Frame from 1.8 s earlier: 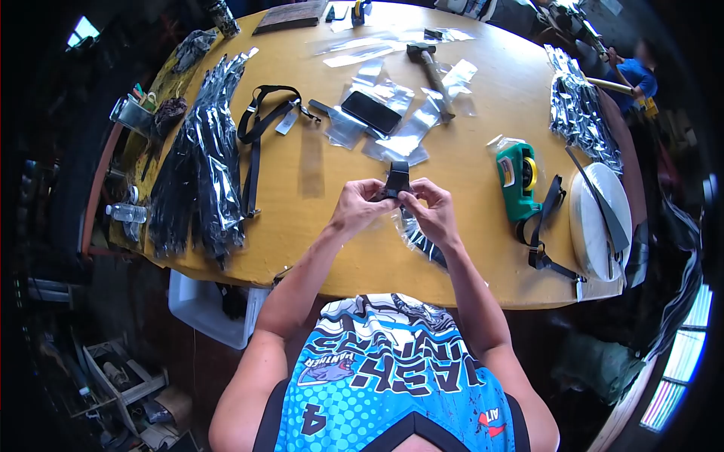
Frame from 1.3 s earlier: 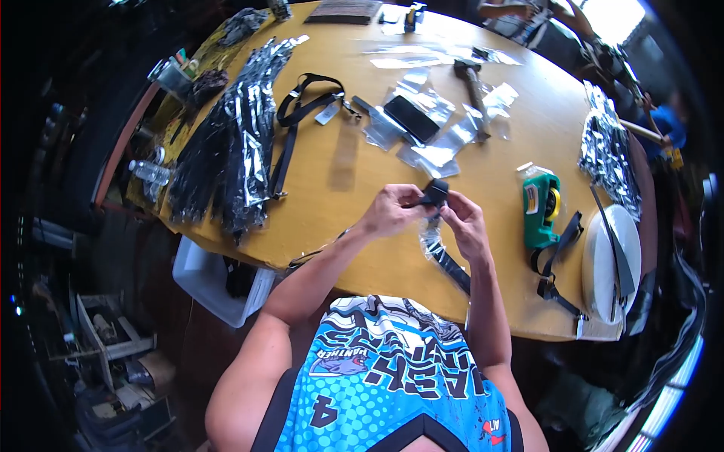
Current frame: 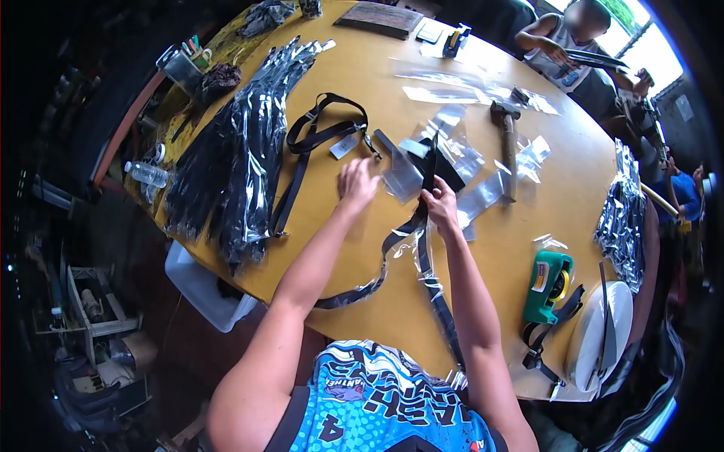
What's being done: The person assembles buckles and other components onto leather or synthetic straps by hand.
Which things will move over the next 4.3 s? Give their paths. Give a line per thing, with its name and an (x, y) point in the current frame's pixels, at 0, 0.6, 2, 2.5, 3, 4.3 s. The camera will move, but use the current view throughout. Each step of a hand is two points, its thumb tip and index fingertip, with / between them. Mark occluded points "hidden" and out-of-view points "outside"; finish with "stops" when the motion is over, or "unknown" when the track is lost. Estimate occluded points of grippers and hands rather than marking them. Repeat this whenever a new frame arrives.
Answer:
clear plastic sleeve: hidden (360, 188) (439, 260) (457, 254) (462, 273) (469, 241)
left hand: (379, 176)/(367, 160) (345, 204)/(339, 201) (427, 271)/(428, 269) (433, 270)/(434, 276) (432, 275)/(433, 269) (447, 216)/(446, 220)
right hand: (421, 191)/(426, 178) (416, 228)/(421, 223) (435, 271)/(430, 275) (443, 275)/(435, 279) (447, 278)/(445, 276) (480, 244)/(472, 246)

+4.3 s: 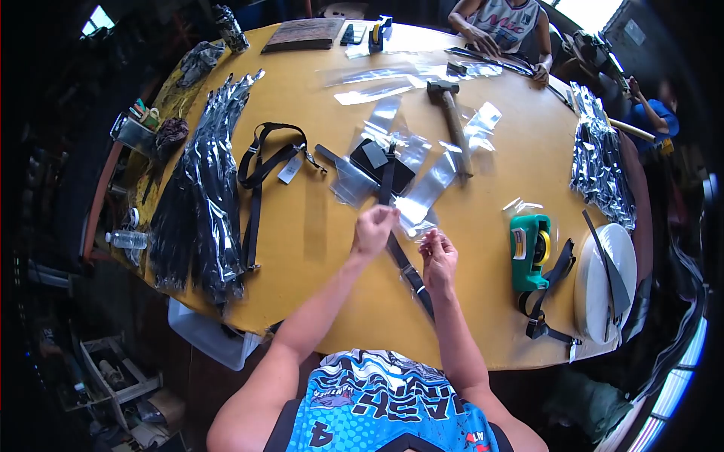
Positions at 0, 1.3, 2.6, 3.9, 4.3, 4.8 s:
black Y-shaped suspender strap: (385, 211) (413, 231) (417, 238) (411, 241) (415, 242) (422, 248)
clear plastic sleeve: (423, 231) (486, 186) (475, 203) (473, 184) (475, 185) (479, 175)
left hand: (396, 212)/(397, 215) (440, 241)/(427, 226) (427, 244)/(421, 225) (423, 244)/(413, 214) (423, 236)/(425, 229) (434, 253)/(437, 241)
right hand: (436, 230)/(428, 234) (494, 192)/(486, 194) (460, 223)/(457, 215) (461, 207)/(458, 195) (461, 210)/(459, 198) (467, 195)/(464, 186)

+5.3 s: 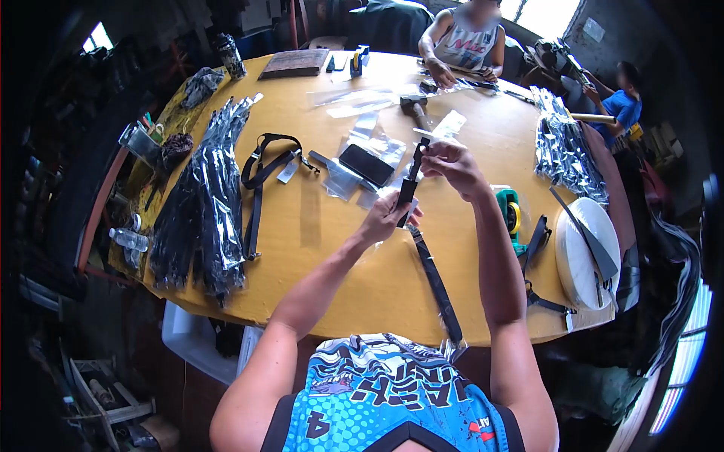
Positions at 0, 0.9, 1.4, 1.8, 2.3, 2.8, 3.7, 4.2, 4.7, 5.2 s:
black Y-shaped suspender strap: (402, 215) (404, 226) (402, 231) (402, 235) (406, 241) (404, 240) (403, 229) (399, 211) (389, 203) (386, 203)
clear plastic sleeve: (431, 136) (419, 180) (415, 183) (418, 197) (419, 194) (418, 190) (410, 192) (402, 171) (382, 161) (382, 163)
left hand: (410, 202)/(414, 204) (411, 216)/(415, 213) (409, 216)/(405, 207) (410, 219)/(409, 209) (414, 230)/(413, 222) (413, 226)/(411, 219) (410, 225)/(404, 220) (404, 192)/(403, 180) (387, 168)/(384, 166) (384, 184)/(381, 182)
right hand: (424, 157)/(425, 156) (418, 184)/(414, 185) (415, 201)/(416, 192) (416, 210)/(415, 208) (417, 192)/(415, 184) (413, 201)/(411, 180) (411, 204)/(411, 195) (404, 183)/(402, 176) (393, 207)/(397, 200) (391, 201)/(390, 200)

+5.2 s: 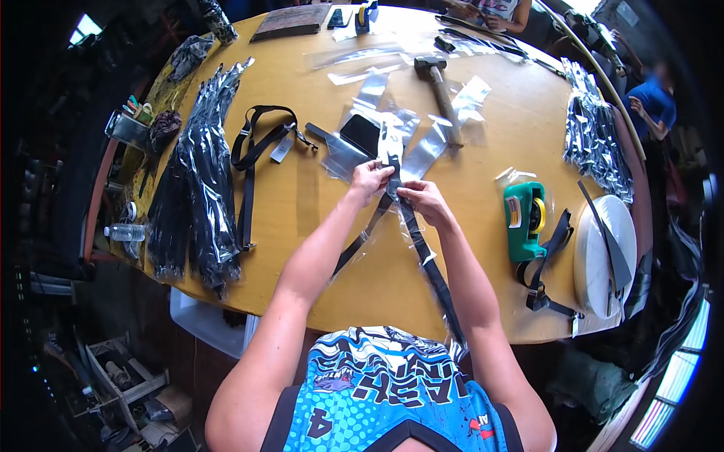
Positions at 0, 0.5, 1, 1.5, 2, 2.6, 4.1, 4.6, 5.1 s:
black Y-shaped suspender strap: (394, 190) (393, 236) (395, 237) (394, 238) (395, 241) stops
clear plastic sleeve: (390, 141) (396, 195) (398, 193) (400, 197) (402, 202) (407, 205) (401, 202) stops
left hand: (392, 167)/(389, 163) (393, 232)/(392, 220) (393, 245)/(392, 235) (393, 245)/(391, 233) (393, 246)/(393, 230) (394, 246)/(391, 226) (392, 251)/(387, 235) stops
right hand: (399, 190)/(398, 187) (397, 235)/(400, 228) (401, 216)/(401, 220) (401, 226)/(404, 229) (405, 235)/(409, 238) (405, 244)/(411, 246) (399, 244)/(401, 243) (403, 239)/(405, 242) (400, 246)/(401, 245)

